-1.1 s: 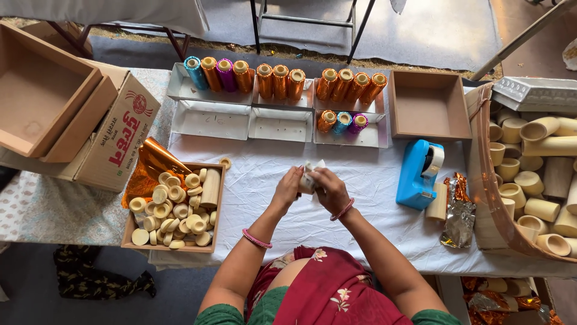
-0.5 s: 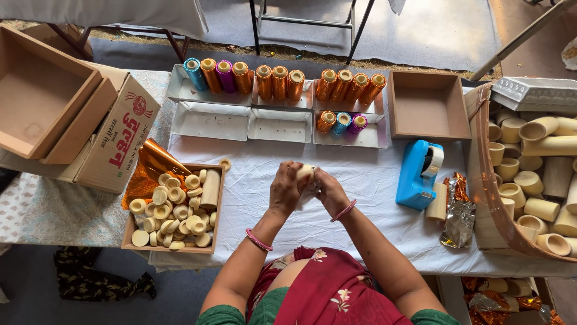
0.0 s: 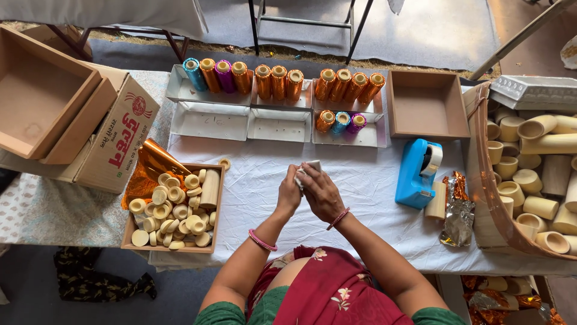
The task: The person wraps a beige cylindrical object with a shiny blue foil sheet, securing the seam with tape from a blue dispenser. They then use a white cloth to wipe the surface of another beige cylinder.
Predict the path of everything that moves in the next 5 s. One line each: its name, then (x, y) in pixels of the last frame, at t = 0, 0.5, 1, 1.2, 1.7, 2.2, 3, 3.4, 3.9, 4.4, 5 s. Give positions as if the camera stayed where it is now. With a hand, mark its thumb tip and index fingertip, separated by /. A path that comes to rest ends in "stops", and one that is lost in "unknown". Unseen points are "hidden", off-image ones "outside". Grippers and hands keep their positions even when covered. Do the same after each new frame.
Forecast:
small beige wooden cylinder: (304, 175) (304, 177) (304, 178) (304, 178) (305, 183) (306, 180) (308, 180) (312, 174) (304, 179) (309, 181) (316, 177)
white cloth: (309, 171) (308, 178) (314, 173) (314, 174) (316, 196) (317, 202) (320, 197) (318, 195) (322, 173) (318, 172) (331, 176)
left hand: (297, 171)/(300, 170) (295, 168)/(303, 173) (306, 172)/(304, 170) (302, 170)/(302, 173) (297, 169)/(299, 177) (300, 169)/(300, 171) (302, 174)/(303, 173) (317, 184)/(307, 167) (295, 169)/(302, 174) (318, 184)/(315, 174) (319, 184)/(314, 175)
right hand: (302, 190)/(297, 174) (302, 195)/(301, 185) (312, 172)/(309, 172) (309, 174)/(312, 169) (310, 183)/(304, 174) (313, 179)/(310, 174) (316, 177)/(312, 170) (321, 172)/(320, 169) (308, 190)/(310, 179) (313, 176)/(315, 159) (331, 162)/(326, 161)

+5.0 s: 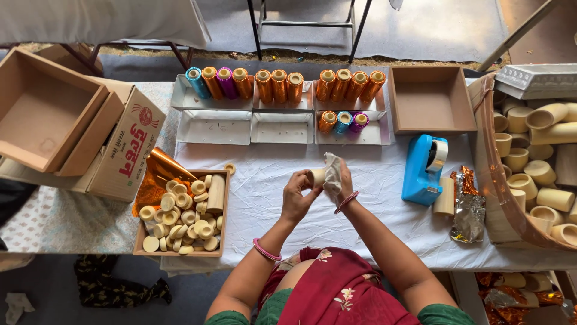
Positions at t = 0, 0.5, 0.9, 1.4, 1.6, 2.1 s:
white cloth: (332, 175) (331, 164) (321, 166) (315, 169) (313, 176) (317, 179)
left hand: (320, 184)/(314, 175) (318, 197)/(313, 176) (314, 190)/(308, 176) (306, 184)/(301, 181) stops
right hand: (331, 162)/(326, 161) (336, 161)/(336, 150) (311, 177)/(309, 160) (301, 179)/(304, 161) (295, 186)/(301, 163) (299, 185)/(305, 164)

